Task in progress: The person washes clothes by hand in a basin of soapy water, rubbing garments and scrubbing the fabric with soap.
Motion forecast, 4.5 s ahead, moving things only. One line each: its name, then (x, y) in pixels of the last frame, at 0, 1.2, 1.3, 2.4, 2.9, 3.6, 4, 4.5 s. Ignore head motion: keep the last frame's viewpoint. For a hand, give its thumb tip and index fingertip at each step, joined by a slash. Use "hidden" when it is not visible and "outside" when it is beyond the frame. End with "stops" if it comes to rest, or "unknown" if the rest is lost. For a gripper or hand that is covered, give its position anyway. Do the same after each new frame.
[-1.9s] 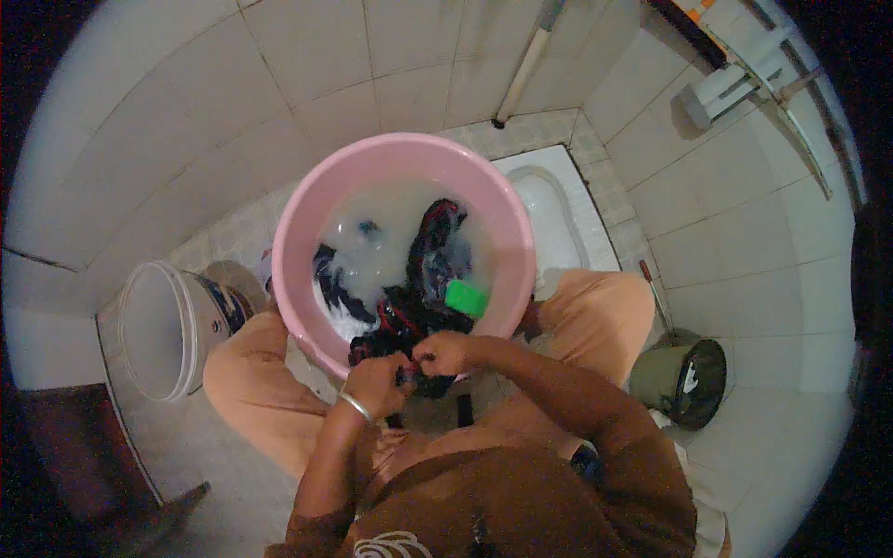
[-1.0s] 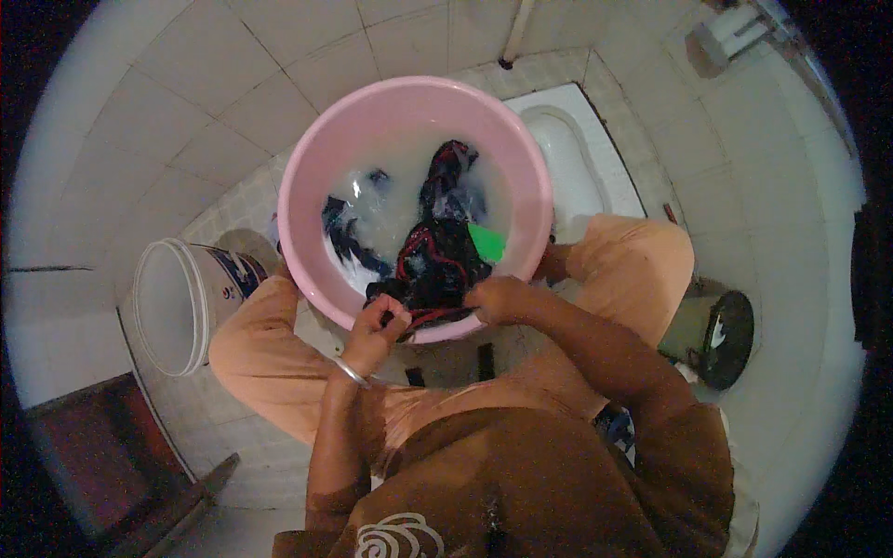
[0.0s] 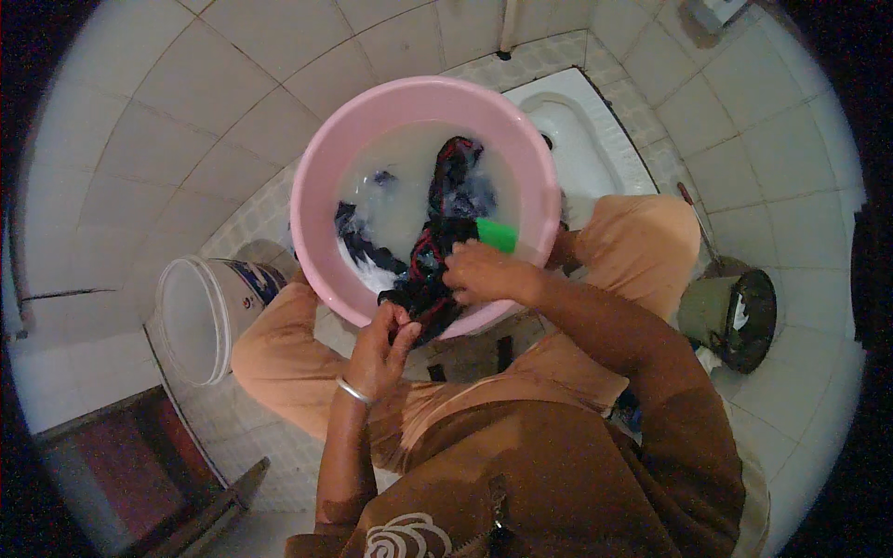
black garment with red stripes: (433, 265) (465, 257) (467, 260) (435, 272) (465, 265) (441, 280) (460, 265) (427, 291)
left hand: (414, 328)/(400, 327) (394, 267)/(407, 259) (397, 267)/(411, 260) (381, 266)/(393, 265) (406, 261)/(424, 257) (390, 264)/(403, 255) (400, 269)/(413, 259) (399, 278)/(406, 269)
right hand: (461, 299)/(456, 284) (405, 272)/(407, 263) (402, 272)/(404, 267) (380, 321)/(386, 314) (391, 271)/(401, 265) (399, 272)/(391, 249) (382, 273)/(388, 271) (427, 266)/(440, 261)

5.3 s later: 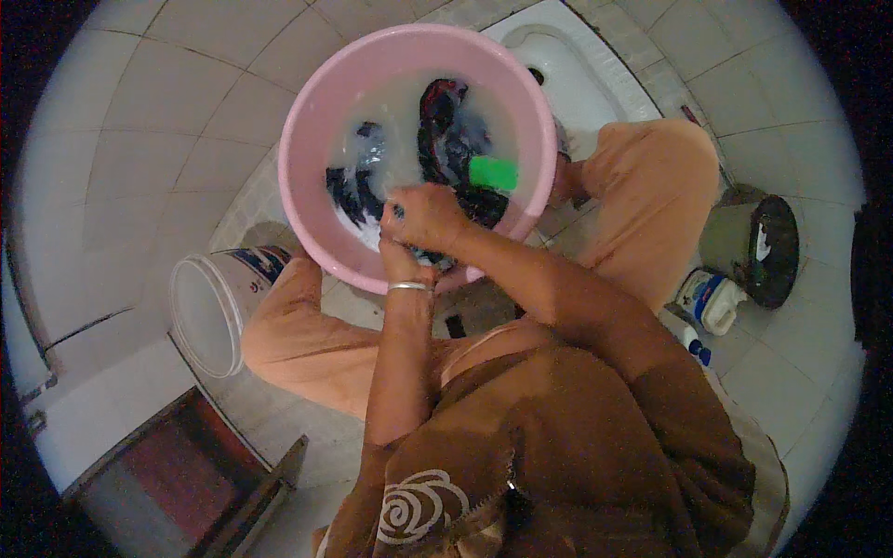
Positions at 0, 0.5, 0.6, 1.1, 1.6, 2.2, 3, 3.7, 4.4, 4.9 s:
black garment with red stripes: (467, 209) (440, 223) (439, 227) (425, 244) (454, 214) (420, 232) (455, 214) (432, 256) (424, 244) (419, 226)
left hand: (391, 211)/(408, 199) (421, 247)/(418, 238) (409, 244)/(404, 232) (387, 230)/(390, 222) (392, 209)/(405, 204) (356, 217)/(358, 217) (391, 213)/(408, 204) (409, 238)/(396, 249) (380, 240)/(382, 240) (394, 225)/(382, 225)
right hand: (386, 233)/(392, 220) (410, 187)/(433, 190) (411, 195)/(433, 203) (392, 231)/(384, 218) (385, 235)/(395, 233) (442, 230)/(440, 218) (387, 233)/(398, 229) (440, 255)/(437, 244) (419, 205)/(418, 226) (410, 197)/(405, 197)

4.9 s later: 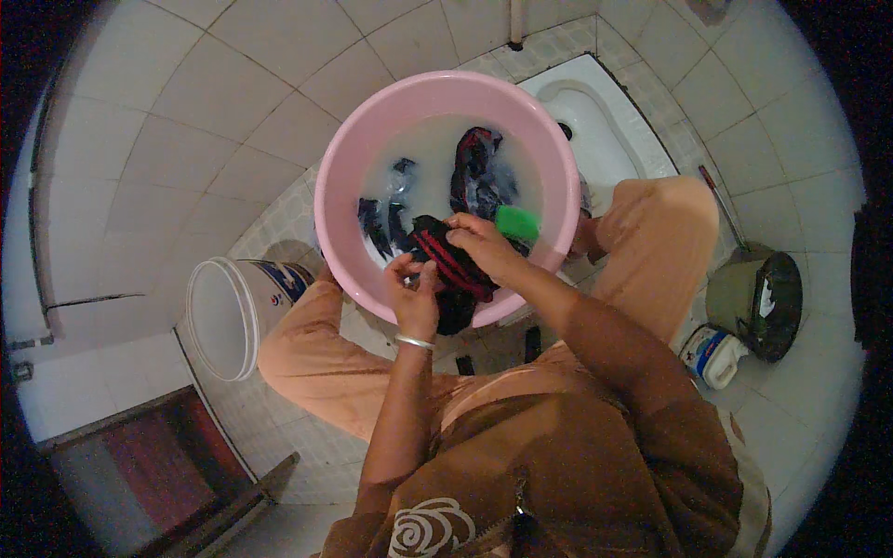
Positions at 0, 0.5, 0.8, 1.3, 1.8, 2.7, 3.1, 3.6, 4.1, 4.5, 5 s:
black garment with red stripes: (452, 265) (458, 289) (456, 284) (459, 269) (461, 272) (485, 264) (456, 284) (483, 266) (452, 276) (471, 276) (469, 287)
left hand: (429, 261)/(416, 259) (436, 269)/(434, 282) (434, 278)/(429, 283) (393, 285)/(390, 289) (400, 283)/(396, 289) (423, 259)/(432, 256) (433, 277)/(435, 266) (408, 268)/(430, 260) (388, 265)/(400, 256) (425, 263)/(439, 256) (442, 313)/(428, 300)
right hand: (447, 236)/(442, 236) (444, 257)/(445, 264) (444, 255)/(446, 257) (476, 234)/(478, 222) (470, 239)/(475, 231) (403, 285)/(411, 284) (435, 235)/(445, 248) (403, 301)/(413, 291) (457, 276)/(458, 265) (411, 268)/(421, 265) (430, 279)/(436, 268)

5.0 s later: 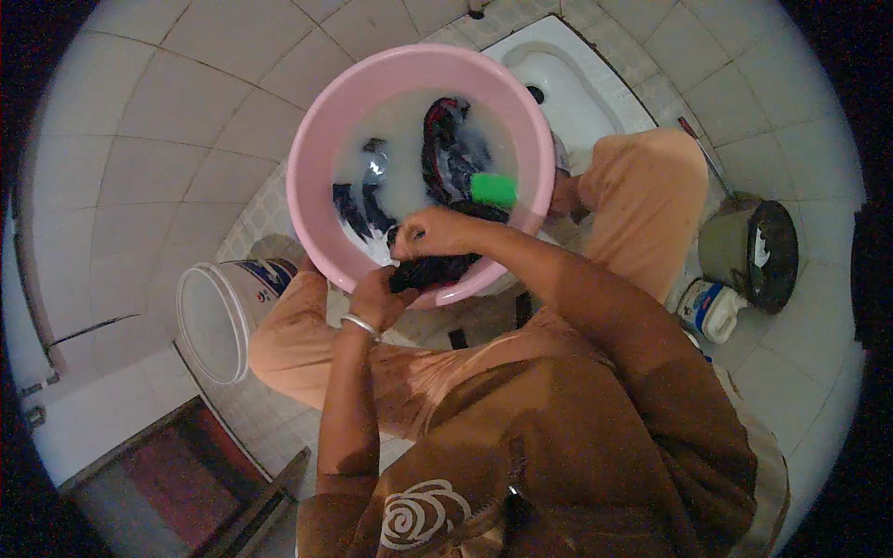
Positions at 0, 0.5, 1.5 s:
black garment with red stripes: (444, 259) (449, 229) (432, 230)
left hand: (419, 289)/(405, 278) (361, 242)/(373, 234) (391, 235)/(411, 222)
right hand: (402, 256)/(409, 245) (379, 260)/(372, 253) (409, 201)/(419, 197)

